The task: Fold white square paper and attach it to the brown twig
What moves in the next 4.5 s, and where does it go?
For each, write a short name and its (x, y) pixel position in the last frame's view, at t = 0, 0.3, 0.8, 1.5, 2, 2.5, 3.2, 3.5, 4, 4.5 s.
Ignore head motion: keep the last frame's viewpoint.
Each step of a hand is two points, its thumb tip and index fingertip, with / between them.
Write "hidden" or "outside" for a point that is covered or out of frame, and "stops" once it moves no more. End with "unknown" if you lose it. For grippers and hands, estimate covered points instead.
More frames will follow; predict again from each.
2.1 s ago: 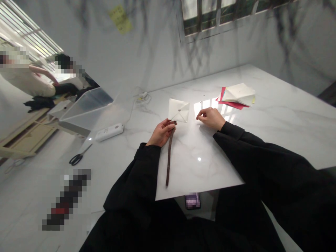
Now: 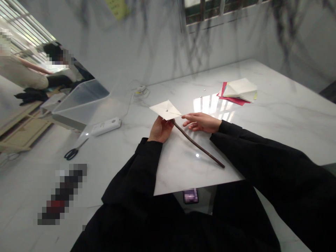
white folded paper: (166, 111) (172, 112) (175, 113) (177, 111) (179, 109) (177, 114) (182, 118) (181, 118) (181, 118) (174, 113)
brown twig: (197, 146) (201, 154) (198, 158) (192, 158) (187, 139) stops
small metal pin: (167, 111) (173, 112) (176, 113) (179, 110) (181, 109) (178, 114) (183, 118) (184, 117) (183, 119) hidden
left hand: (165, 109)/(167, 111) (171, 110)/(173, 109) (175, 112)/(176, 111) (175, 111)/(175, 112) (163, 110)/(163, 109) (178, 116)/(177, 114) (184, 118)/(185, 118) (185, 118)/(185, 118) (184, 118)/(183, 118) (174, 112)/(173, 113)
right hand: (183, 117)/(182, 120) (185, 115)/(185, 117) (185, 118)/(187, 117) (187, 117)/(189, 115) (189, 114)/(192, 112) (186, 117)/(187, 114) (185, 120)/(183, 118) (183, 119)/(183, 117) (184, 120)/(184, 120) (199, 110)/(196, 111)

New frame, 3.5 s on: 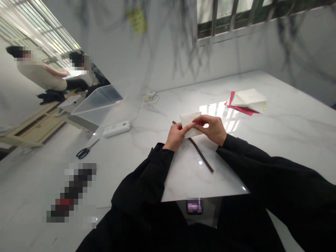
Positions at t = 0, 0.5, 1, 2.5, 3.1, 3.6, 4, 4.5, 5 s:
white folded paper: (191, 124) (190, 124) (184, 119) (189, 116) (183, 115) (185, 116) (184, 113) (189, 111) (190, 116)
left hand: (195, 124)/(194, 124) (193, 125)/(192, 125) (184, 118)/(182, 119) (194, 126)/(174, 106) (171, 118)/(167, 115) (174, 119)/(169, 105) (179, 116)/(177, 110) (179, 120)/(178, 122) (184, 124)/(181, 114)
right hand: (193, 125)/(193, 124) (194, 126)/(193, 127) (207, 117)/(204, 118) (200, 112)/(204, 109) (198, 120)/(191, 120) (201, 116)/(194, 105) (200, 116)/(195, 103) (203, 112)/(198, 102) (200, 114)/(195, 104)

